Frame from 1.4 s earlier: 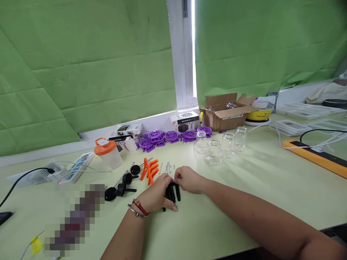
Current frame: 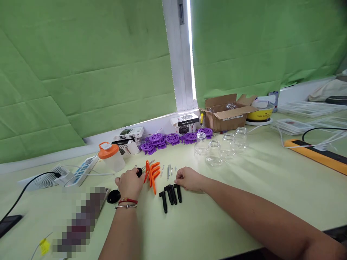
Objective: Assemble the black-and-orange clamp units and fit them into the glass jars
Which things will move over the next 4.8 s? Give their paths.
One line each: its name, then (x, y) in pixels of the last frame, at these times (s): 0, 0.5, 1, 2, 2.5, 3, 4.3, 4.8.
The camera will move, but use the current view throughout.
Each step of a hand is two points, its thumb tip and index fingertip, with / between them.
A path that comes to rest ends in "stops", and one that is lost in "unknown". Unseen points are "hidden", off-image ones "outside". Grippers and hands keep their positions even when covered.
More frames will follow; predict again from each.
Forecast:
black round cap with metal tube: (139, 172) (138, 168) (163, 159) (128, 167) (150, 169) (160, 170) (170, 177) (169, 174)
orange plastic lever: (154, 180) (154, 180) (153, 179) (151, 177) (185, 155) (183, 160) (172, 175) (171, 169)
left hand: (143, 173)/(139, 174) (137, 168)/(138, 173) (163, 169)/(166, 165) (125, 163)/(129, 167) (150, 162)/(151, 169) (159, 164)/(161, 167) (176, 182)/(174, 164) (170, 175)/(171, 164)
right hand: (175, 183)/(178, 183) (175, 183)/(178, 184) (185, 149)/(181, 152) (153, 187)/(155, 186) (188, 159)/(188, 159) (186, 164)/(185, 163) (182, 174)/(182, 173) (183, 167)/(178, 167)

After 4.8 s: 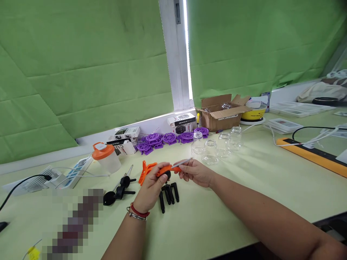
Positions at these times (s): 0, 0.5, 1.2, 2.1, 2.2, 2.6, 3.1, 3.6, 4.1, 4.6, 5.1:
black round cap with metal tube: (166, 174) (148, 167) (147, 168) (166, 175) (165, 175) (167, 179) (167, 180) (159, 174) (152, 168) (151, 168) (156, 167)
orange plastic lever: (169, 169) (150, 161) (149, 161) (164, 172) (163, 171) (169, 174) (173, 175) (164, 167) (157, 161) (156, 162) (160, 160)
black L-shaped handle: (176, 192) (176, 192) (176, 192) (176, 192) (176, 192) (176, 192) (176, 192) (176, 192) (176, 193) (179, 183) (174, 177)
left hand: (167, 174)/(169, 164) (147, 163)/(146, 158) (146, 162)/(145, 158) (170, 175)/(171, 173) (169, 174)/(171, 171) (175, 185)/(174, 171) (174, 185)/(174, 175) (168, 176)/(166, 160) (155, 165)/(153, 159) (153, 165)/(151, 161) (155, 165)/(155, 161)
right hand: (180, 167)/(175, 167) (167, 176)/(168, 179) (161, 178)/(163, 180) (165, 162)/(160, 164) (165, 162)/(161, 164) (167, 165)/(165, 169) (165, 168)/(165, 168) (160, 174)/(157, 179) (177, 187)/(182, 190) (183, 185)/(184, 184) (175, 180)/(175, 180)

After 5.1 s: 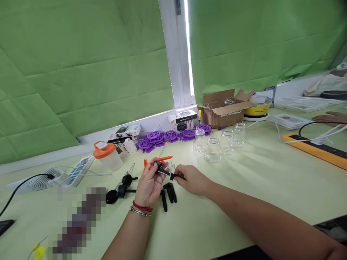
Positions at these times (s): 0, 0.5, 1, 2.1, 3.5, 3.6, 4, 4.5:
black round cap with metal tube: (158, 166) (158, 165) (158, 165) (160, 165) (157, 164) (159, 164) (163, 164) (165, 166)
orange plastic lever: (161, 159) (162, 158) (161, 157) (163, 158) (156, 172) (159, 175) (161, 160) (162, 162)
left hand: (157, 164)/(156, 159) (160, 164)/(159, 160) (165, 169)/(158, 158) (167, 170)/(163, 159) (167, 169)/(159, 158) (174, 174)/(160, 157) (185, 186)/(163, 158) (180, 184)/(165, 161)
right hand: (177, 178)/(177, 179) (177, 174)/(177, 176) (178, 171)/(176, 174) (178, 172)/(176, 174) (173, 174)/(174, 174) (173, 173)/(175, 174) (174, 173)/(176, 176) (171, 176)/(174, 180)

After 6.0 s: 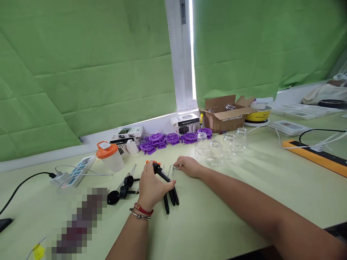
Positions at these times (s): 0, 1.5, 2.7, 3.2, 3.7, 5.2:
black round cap with metal tube: (157, 168) (161, 171) (164, 175) (164, 175) (169, 179) (165, 175)
black L-shaped handle: (166, 178) (169, 182) (169, 185) (170, 187) (174, 194) (170, 187)
small metal spring: (176, 168) (180, 165) (168, 179) (169, 180) (174, 185) hidden
left hand: (172, 180)/(158, 163) (177, 186)/(163, 165) (177, 193)/(169, 169) (178, 196)/(168, 169) (181, 208)/(175, 177) (179, 196)/(170, 170)
right hand: (178, 168)/(173, 168) (181, 165)/(181, 167) (173, 182)/(169, 183) (175, 185)/(169, 183) (178, 190)/(177, 190) (180, 192)/(174, 182)

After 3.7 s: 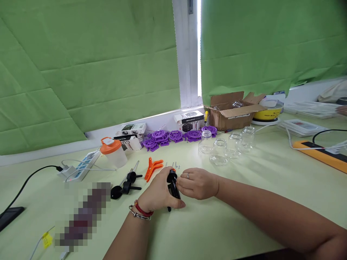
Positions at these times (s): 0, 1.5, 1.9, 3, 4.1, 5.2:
black round cap with metal tube: (171, 177) (167, 173) (167, 172) (167, 164) (181, 151) (182, 150)
orange plastic lever: hidden hidden hidden (167, 158) (185, 146) (186, 147)
black L-shaped handle: (176, 193) (173, 185) (173, 185) (175, 178) (190, 152) (195, 153)
small metal spring: (176, 183) hidden hidden (170, 177) hidden hidden
black L-shaped handle: hidden hidden hidden hidden (177, 193) (185, 197)
left hand: (183, 206)/(178, 176) (181, 194)/(173, 168) (180, 193)/(172, 166) (183, 194)/(167, 158) (152, 173)/(153, 173) (157, 174)/(154, 175)
right hand: (181, 189)/(179, 188) (182, 191)/(176, 180) (182, 190)/(176, 180) (174, 187)/(182, 193) (198, 156)/(196, 158) (176, 193)/(180, 185)

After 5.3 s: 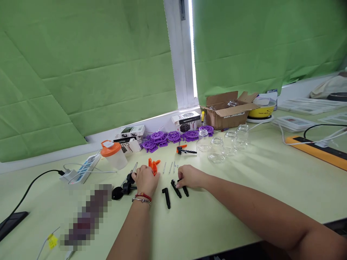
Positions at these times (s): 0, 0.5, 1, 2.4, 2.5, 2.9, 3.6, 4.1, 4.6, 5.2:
orange plastic lever: (155, 168) (173, 165) (182, 166) (183, 166) (183, 166) (183, 166) (190, 154) (190, 157) (187, 164) (182, 166)
black round cap with metal tube: (127, 188) (127, 188) (127, 188) (136, 167) (135, 168) (137, 171) (162, 165) (165, 167) (170, 167) (173, 170)
left hand: (158, 173)/(154, 176) (170, 171)/(170, 173) (183, 181)/(177, 179) (136, 165)/(133, 163) (135, 167)/(133, 166) (136, 169)/(135, 170) (159, 166)/(163, 161) (162, 168)/(167, 161) (169, 170)/(170, 161) (176, 171)/(169, 161)
right hand: (177, 189)/(181, 180) (175, 166)/(178, 168) (182, 162)/(185, 163) (182, 162)/(186, 162) (182, 162)/(186, 163) (182, 163)/(185, 163) (187, 149)/(188, 152) (187, 151)/(186, 154) (183, 160)/(183, 161) (181, 166)/(179, 164)

